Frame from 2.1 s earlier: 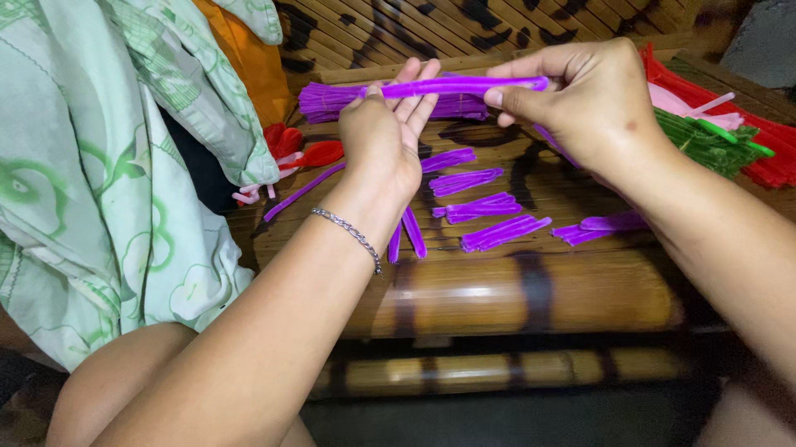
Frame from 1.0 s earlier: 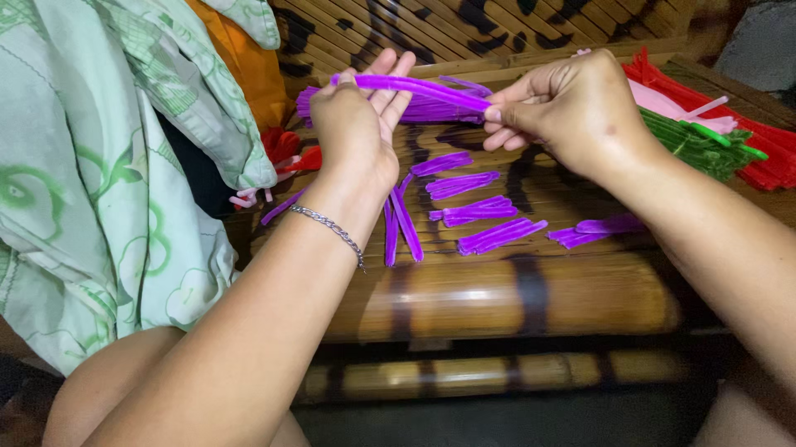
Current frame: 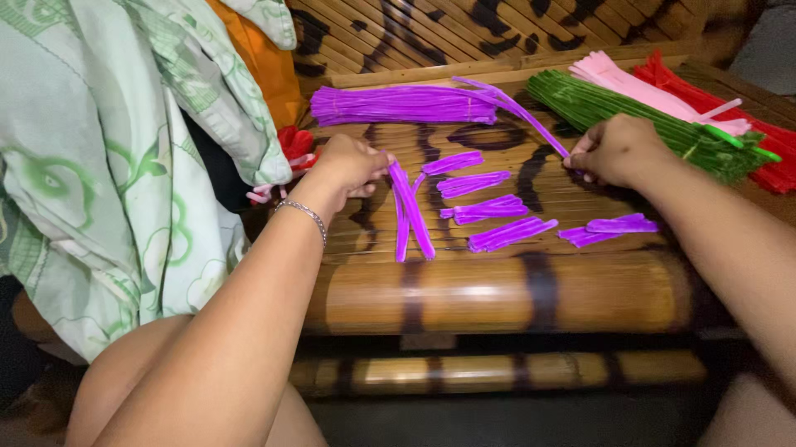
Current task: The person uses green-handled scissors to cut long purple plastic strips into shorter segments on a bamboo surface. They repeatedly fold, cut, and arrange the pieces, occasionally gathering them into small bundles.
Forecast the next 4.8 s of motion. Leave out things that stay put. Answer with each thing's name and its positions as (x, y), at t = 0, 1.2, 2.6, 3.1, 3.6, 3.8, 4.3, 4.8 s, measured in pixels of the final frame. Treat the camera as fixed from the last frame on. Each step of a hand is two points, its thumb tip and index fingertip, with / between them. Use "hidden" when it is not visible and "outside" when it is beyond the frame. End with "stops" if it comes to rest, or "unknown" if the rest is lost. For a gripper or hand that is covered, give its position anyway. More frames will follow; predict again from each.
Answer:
long purple pipe cleaner: (522, 113) (454, 106) (519, 191) (524, 192) (532, 202) (533, 220) (392, 103) (384, 104)
left hand: (390, 160)/(386, 166) (264, 45)/(299, 31) (472, 41)/(501, 28) (476, 47)/(505, 24) (493, 66)/(515, 47) (489, 60)/(512, 45) (329, 21)/outside (313, 30)/(314, 13)
right hand: (569, 163)/(578, 165) (585, 109)/(576, 119) (505, 48)/(498, 47) (504, 57)/(500, 48) (523, 67)/(489, 97) (510, 91)/(492, 117) (433, 164)/(438, 187) (427, 155)/(421, 185)

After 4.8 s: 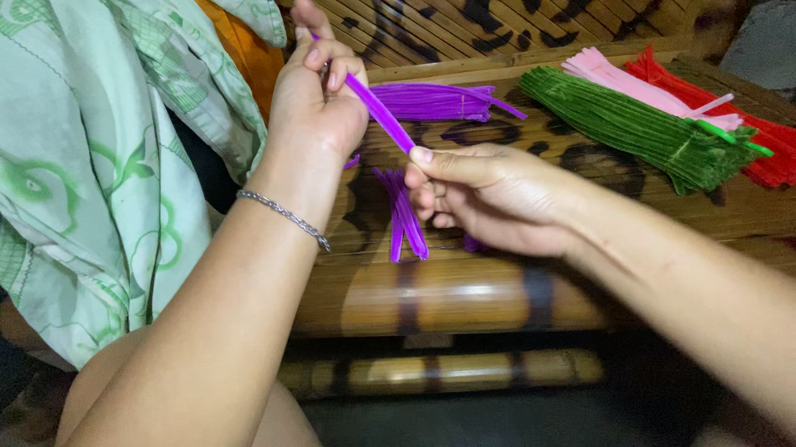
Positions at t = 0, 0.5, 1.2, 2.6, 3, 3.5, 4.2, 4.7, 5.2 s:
long purple pipe cleaner: (371, 102) (397, 200) (406, 210) (406, 210) hidden hidden hidden hidden hidden
long purple pipe cleaner: (488, 99) (460, 88) (428, 44) (461, 133) (510, 216) (521, 223) (536, 217) (531, 218) (520, 214)
left hand: (301, 25)/(302, 8) (391, 136)/(386, 136) (419, 80)/(426, 103) (290, 95)/(295, 80) (461, 63)/(476, 52) (486, 64)/(497, 43) (481, 56)/(497, 47) (486, 66)/(499, 49) (491, 48)/(509, 35)
right hand: (418, 152)/(413, 183) (506, 100)/(514, 95) (515, 111)/(504, 116) (592, 90)/(580, 70) (552, 50)/(569, 18) (521, 52)/(541, 57) (521, 66)/(549, 33) (517, 65)/(524, 73) (516, 58)/(501, 69)

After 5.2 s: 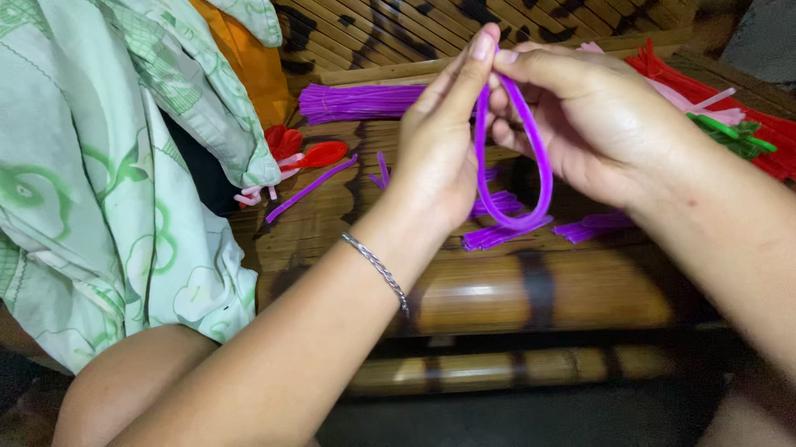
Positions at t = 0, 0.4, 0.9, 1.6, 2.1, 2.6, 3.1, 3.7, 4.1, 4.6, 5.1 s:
long purple pipe cleaner: (516, 216) (529, 230) (389, 120) (389, 109) (441, 71) (353, 167) (460, 87) (446, 76) (441, 54) (417, 68) (392, 93)
short folded purple pipe cleaner: hidden hidden hidden hidden hidden hidden hidden hidden hidden (470, 218) (479, 201)
left hand: (484, 44)/(502, 30) (472, 52)/(512, 52) (342, 34)/(321, 37) (321, 29)/(304, 31) (464, 85)/(479, 84) (355, 178)/(344, 192) (458, 102)/(458, 109) (462, 70)/(461, 90) (479, 83)/(506, 91) (433, 122)/(454, 137) (429, 153)/(438, 159)
right hand: (510, 54)/(494, 65) (492, 90)/(476, 119) (427, 162)/(449, 191) (434, 145)/(451, 178) (473, 132)/(468, 150) (530, 148)/(524, 158) (459, 140)/(450, 144) (502, 98)/(490, 101) (499, 106)/(487, 115) (495, 220)/(483, 204) (504, 219)/(502, 207)

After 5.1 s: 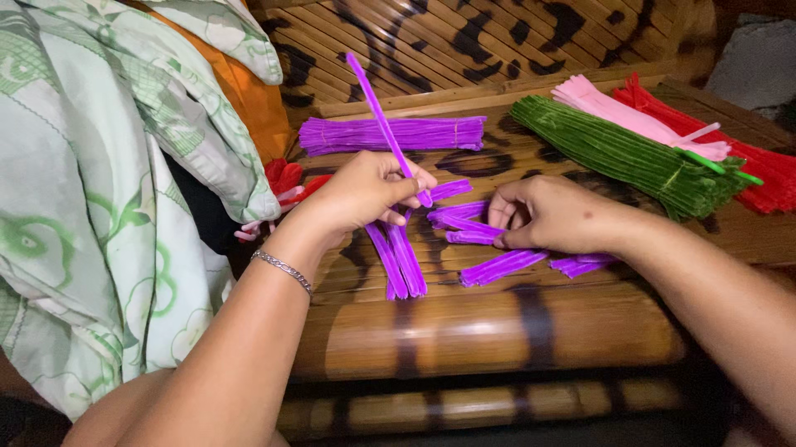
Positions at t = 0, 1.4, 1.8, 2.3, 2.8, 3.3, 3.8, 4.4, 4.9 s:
long purple pipe cleaner: (386, 128) (384, 110) (397, 110) (426, 115) (425, 109) (423, 105) (425, 105) (501, 91) (506, 93)
short folded purple pipe cleaner: (473, 228) (482, 139) (493, 139) (479, 150) (470, 202) (472, 199) (467, 207) (483, 183) (467, 185)
left hand: (422, 184)/(431, 189) (436, 141)/(436, 148) (423, 121)/(446, 140) (452, 139)/(460, 158) (444, 119)/(461, 133) (445, 114)/(467, 129) (450, 109)/(470, 125) (482, 135)/(508, 144) (483, 136)/(495, 155)
right hand: (497, 246)/(495, 234) (506, 142)/(489, 141) (525, 121)/(507, 120) (499, 121)/(504, 107) (471, 166)/(465, 158) (470, 146)/(446, 158) (465, 154)/(454, 167) (495, 107)/(485, 113) (493, 117)/(487, 123)

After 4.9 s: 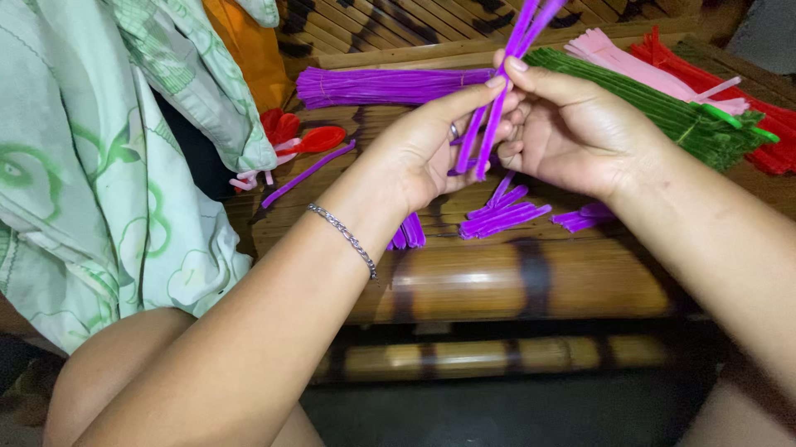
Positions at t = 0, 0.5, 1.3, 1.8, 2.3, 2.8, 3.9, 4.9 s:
long purple pipe cleaner: (529, 31) (530, 26) (460, 29) (538, 43) (475, 20) (497, 24) (489, 32) (524, 24)
short folded purple pipe cleaner: (479, 137) (475, 139) (421, 123) (457, 142) (454, 116) (454, 127) (471, 138) (463, 137)
short folded purple pipe cleaner: (500, 202) (500, 202) (497, 141) (470, 81) (503, 55) (516, 67) (500, 121) (482, 140)
left hand: (500, 81)/(511, 105) (496, 77)/(506, 97) (442, 71)/(446, 75) (486, 93)/(489, 89) (461, 66)/(466, 62) (476, 73)/(478, 73) (494, 83)/(494, 81) (501, 76)/(514, 82)
right hand: (512, 59)/(506, 66) (521, 59)/(515, 76) (522, 148)/(514, 143) (506, 111)/(495, 111) (535, 72)/(524, 68) (557, 47)/(536, 54) (506, 63)/(503, 51) (522, 49)/(510, 67)

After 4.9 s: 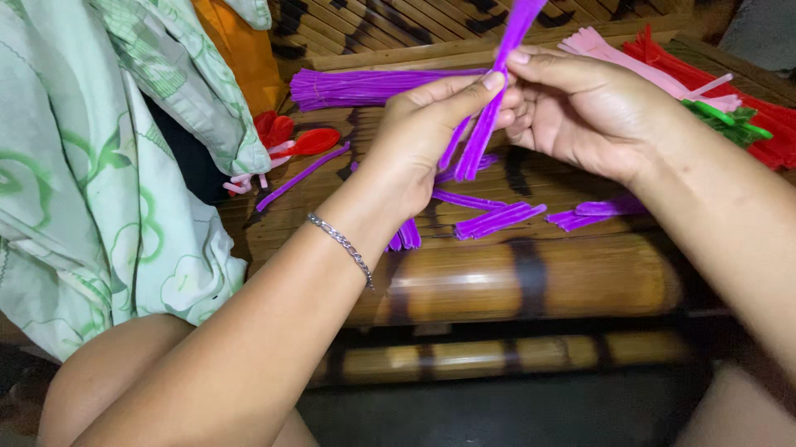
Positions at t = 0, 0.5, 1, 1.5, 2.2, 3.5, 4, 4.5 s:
long purple pipe cleaner: (516, 27) (415, 26) (409, 32) (489, 37) (480, 24) (435, 18) (401, 21) (405, 23)
short folded purple pipe cleaner: (458, 139) (395, 114) (389, 123) (454, 146) (453, 131) (423, 112) (401, 95) (401, 103)
short folded purple pipe cleaner: (476, 143) (412, 114) (404, 123) (456, 149) (455, 131) (426, 115) (403, 96) (405, 104)
short folded purple pipe cleaner: (468, 200) (468, 200) (467, 174) (478, 113) (472, 87) (482, 83) (501, 68) (496, 84)
left hand: (494, 79)/(507, 85) (416, 50)/(430, 61) (405, 67)/(407, 70) (470, 95)/(472, 98) (463, 76)/(461, 76) (427, 52)/(429, 51) (401, 24)/(405, 27) (405, 38)/(409, 40)
right hand: (514, 52)/(503, 70) (491, 150)/(481, 149) (480, 179)/(475, 176) (485, 119)/(481, 117) (504, 107)/(495, 109) (523, 74)/(511, 72) (552, 58)/(546, 60) (544, 49)/(538, 57)

